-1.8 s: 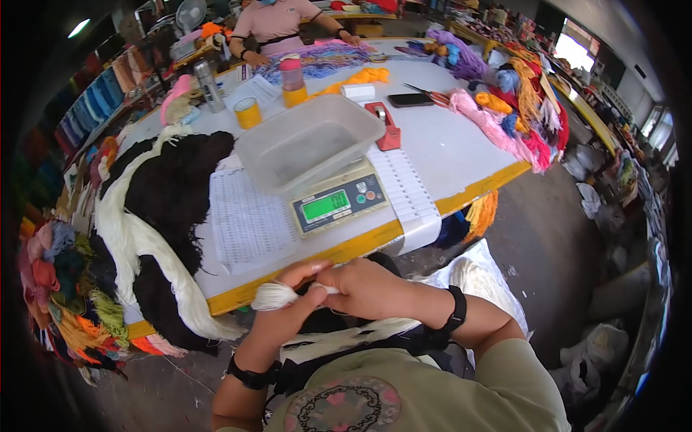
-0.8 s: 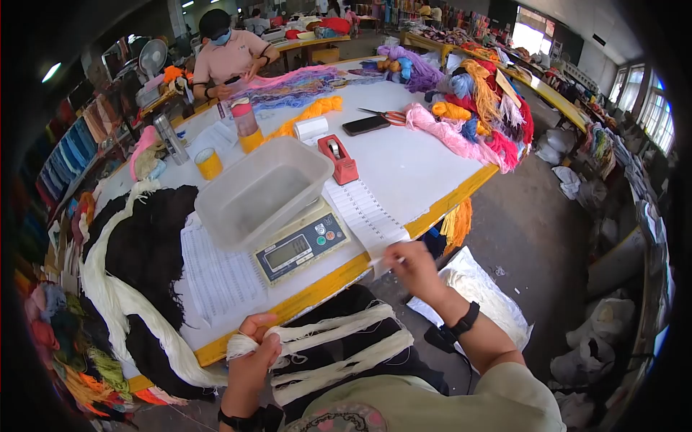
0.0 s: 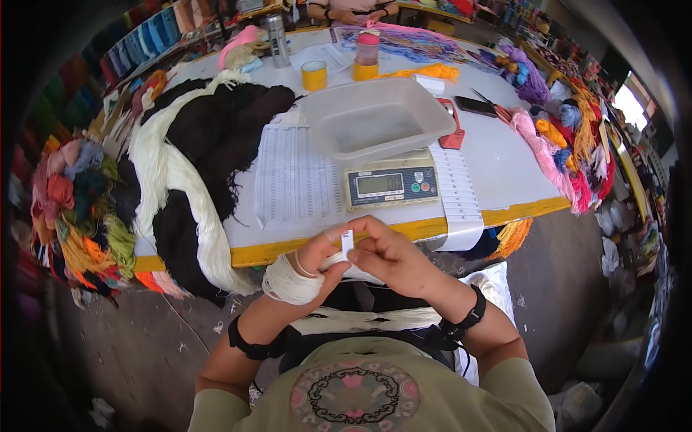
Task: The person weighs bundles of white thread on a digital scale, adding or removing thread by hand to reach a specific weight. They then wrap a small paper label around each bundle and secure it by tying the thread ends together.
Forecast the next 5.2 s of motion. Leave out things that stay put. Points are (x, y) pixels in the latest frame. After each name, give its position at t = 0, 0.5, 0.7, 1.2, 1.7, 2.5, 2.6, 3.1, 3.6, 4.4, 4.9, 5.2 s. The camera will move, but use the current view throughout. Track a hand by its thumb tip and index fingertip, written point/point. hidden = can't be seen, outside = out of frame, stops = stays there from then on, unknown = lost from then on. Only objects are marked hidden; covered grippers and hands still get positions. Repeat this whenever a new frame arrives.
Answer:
white thread bundle: (337, 262) (358, 276) (366, 279) (382, 256) (360, 269) (351, 322) stops
white thread bundle: (290, 282) (292, 277) (299, 264) (303, 269) (261, 263) (202, 299) (270, 290) (366, 116) outside (385, 132) stops
small paper label: (347, 242) (340, 261) (341, 259) (347, 262) hidden hidden hidden hidden hidden hidden hidden hidden
left hand: (342, 265)/(337, 221) (340, 269)/(341, 255) (342, 270)/(340, 267) (336, 268)/(345, 271) (305, 268)/(302, 261) (226, 288)/(256, 269) (302, 291)/(307, 260) (308, 292)/(307, 285) (280, 309)/(281, 312) (234, 259)/(232, 242) (172, 152)/(141, 144) (145, 135)/(136, 133)
right hand: (349, 256)/(347, 236) (350, 261)/(339, 245) (353, 268)/(341, 246) (355, 268)/(356, 247) (389, 301)/(383, 292) (371, 292)/(355, 277) (318, 319)/(298, 302) outside unknown

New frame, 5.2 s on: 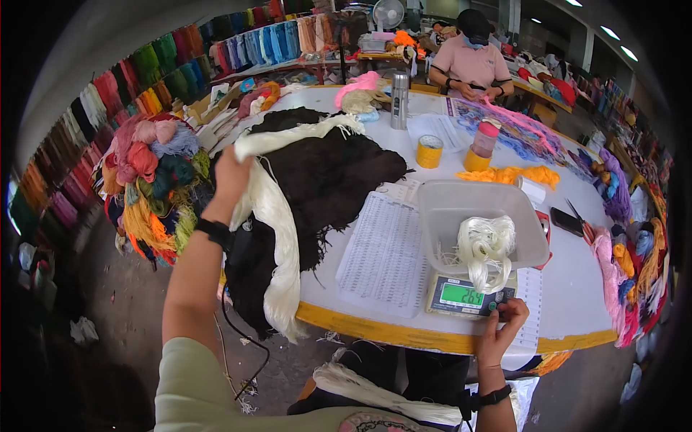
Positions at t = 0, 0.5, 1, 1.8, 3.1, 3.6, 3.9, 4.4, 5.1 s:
large white thread hank: (254, 144) (158, 165) (149, 339) (180, 365) (150, 297) (184, 236) (205, 224) (280, 349) (295, 331)
left hand: (250, 156)/(241, 150) (138, 172)/(145, 168) (159, 418)/(137, 359) (83, 371)/(155, 304) (54, 232)/(99, 200) (50, 163)/(115, 136) (74, 133)/(135, 111) (317, 370)/(341, 321) (323, 345)/(330, 321)
right hand: (496, 315)/(508, 302) (397, 331)/(400, 316) (129, 372)/(96, 326) (255, 418)/(244, 391) (286, 379)/(271, 377) (306, 377)/(303, 369) (268, 357)/(269, 353) (338, 361)/(348, 352) (336, 346)/(338, 345)

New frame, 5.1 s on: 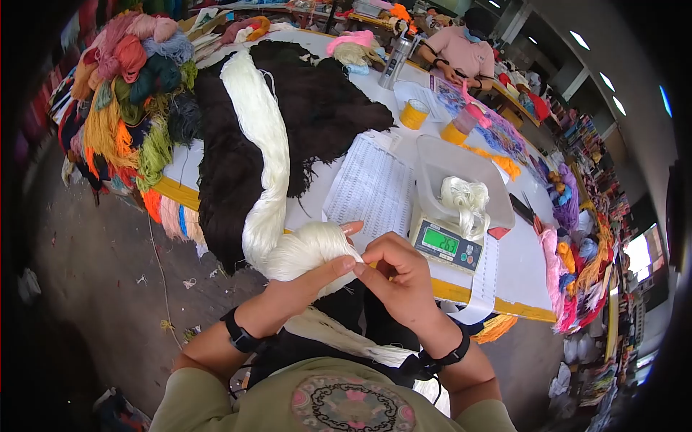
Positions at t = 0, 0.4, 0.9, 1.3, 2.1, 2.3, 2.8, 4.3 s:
white thread bundle: (465, 202) (465, 202) (465, 202) (465, 202) (465, 202) (465, 202) (465, 202) (396, 326)
large white thread hank: (311, 252) (303, 251) (304, 253) (291, 245) (229, 326) (190, 293) (210, 287) (396, 302)
thin bunch of white strands: hidden hidden (350, 254) (334, 254) (510, 138) (436, 170) (444, 174) hidden
left hand: (350, 264)/(356, 239) (341, 258)/(346, 233) (341, 261)/(348, 236) (319, 257)/(339, 239) (211, 306)/(212, 310) (200, 283)/(206, 278) (173, 272)/(179, 208) (428, 321)/(432, 297)
right hand: (360, 267)/(365, 264) (351, 263)/(356, 260) (353, 262)/(357, 258) (345, 273)/(341, 280) (589, 94)/(583, 98) (491, 209)/(493, 207) (485, 257)/(494, 237) (482, 298)/(486, 290)

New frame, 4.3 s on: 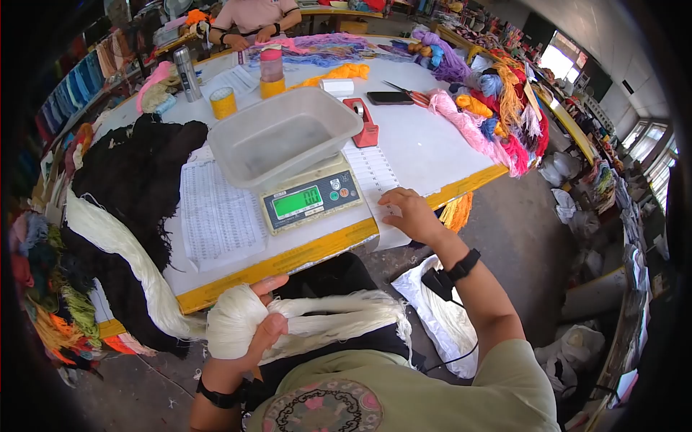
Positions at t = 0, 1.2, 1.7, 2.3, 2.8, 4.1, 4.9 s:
white thread bundle: (319, 307) (310, 317) (316, 305) (314, 280) (289, 332) (304, 335) (304, 335)
large white thread hank: (235, 321) (227, 332) (225, 313) (224, 318) (153, 348) (152, 329) (180, 330)
white thread bundle: hidden hidden hidden hidden hidden (196, 295) (231, 305)
small paper label: hidden (259, 289) (278, 325) (266, 297) (194, 369) hidden hidden
left hand: (282, 316)/(281, 284) (270, 310)/(245, 262) (270, 315)/(269, 318) (261, 305)/(261, 296) (154, 370)/(182, 353) (178, 330)/(175, 278) (221, 348)/(223, 316)
right hand: (388, 218)/(385, 207) (269, 307)/(261, 288) (279, 311)/(264, 298) (276, 308)/(265, 279) (372, 300)/(372, 296) (203, 318)/(206, 301) (234, 325)/(238, 326)

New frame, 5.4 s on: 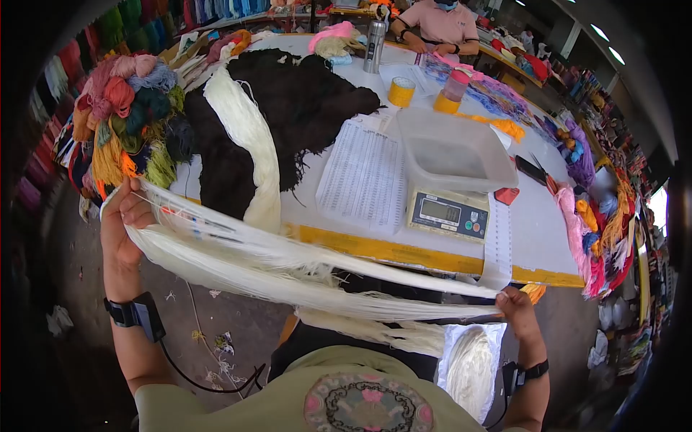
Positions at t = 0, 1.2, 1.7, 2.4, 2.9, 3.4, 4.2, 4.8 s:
large white thread hank: (200, 262) (171, 256) (260, 218) (260, 212) (278, 225) (291, 205) (337, 234) (325, 228)
white thread bundle: (400, 278) (508, 341) (584, 120) (458, 158) (455, 165) stops
left hand: (123, 180)/(132, 184) (133, 210)/(141, 212) (306, 196)/(303, 212) (303, 193)/(300, 209) (315, 209)/(311, 225) (321, 208)/(322, 215) (359, 233)/(365, 203) (357, 222)/(368, 205)
right hand: (499, 294)/(496, 302) (536, 334)/(532, 336) unknown

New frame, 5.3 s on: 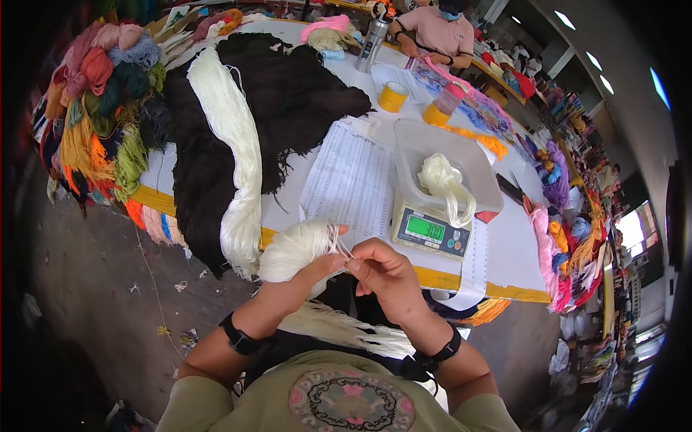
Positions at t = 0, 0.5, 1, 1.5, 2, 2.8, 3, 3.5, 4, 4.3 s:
large white thread hank: (297, 248) (243, 309) (211, 296) (296, 284) (358, 287) (396, 285) (391, 291) (362, 293) (372, 270) (365, 277)
white thread bundle: (444, 181) (444, 181) (444, 181) (445, 181) (423, 225) (416, 224) (430, 220) (415, 212) (427, 225) (428, 222)
thin bunch of white strands: (342, 246) (434, 161) (422, 181) (423, 182) hidden hidden hidden hidden hidden hidden
small paper label: hidden hidden hidden hidden hidden (462, 301) (451, 291) (415, 260) (416, 292) (423, 276)
left hand: (339, 255)/(339, 232) (237, 336)/(238, 333) (217, 309)/(227, 296) (312, 326)/(356, 280) (399, 310)/(409, 276) (424, 302)/(446, 259) (428, 307)/(450, 258) (407, 283)/(422, 259) (423, 290)/(408, 313) (419, 289)/(418, 286)
right hand: (353, 262)/(353, 261) (560, 57)/(548, 64) (470, 210)/(471, 204) (452, 233)/(461, 216) (450, 298)/(455, 288) (474, 302)/(478, 296) (446, 296)/(446, 291) (424, 280)/(429, 258) (423, 291)/(428, 287) (422, 283)/(435, 260)

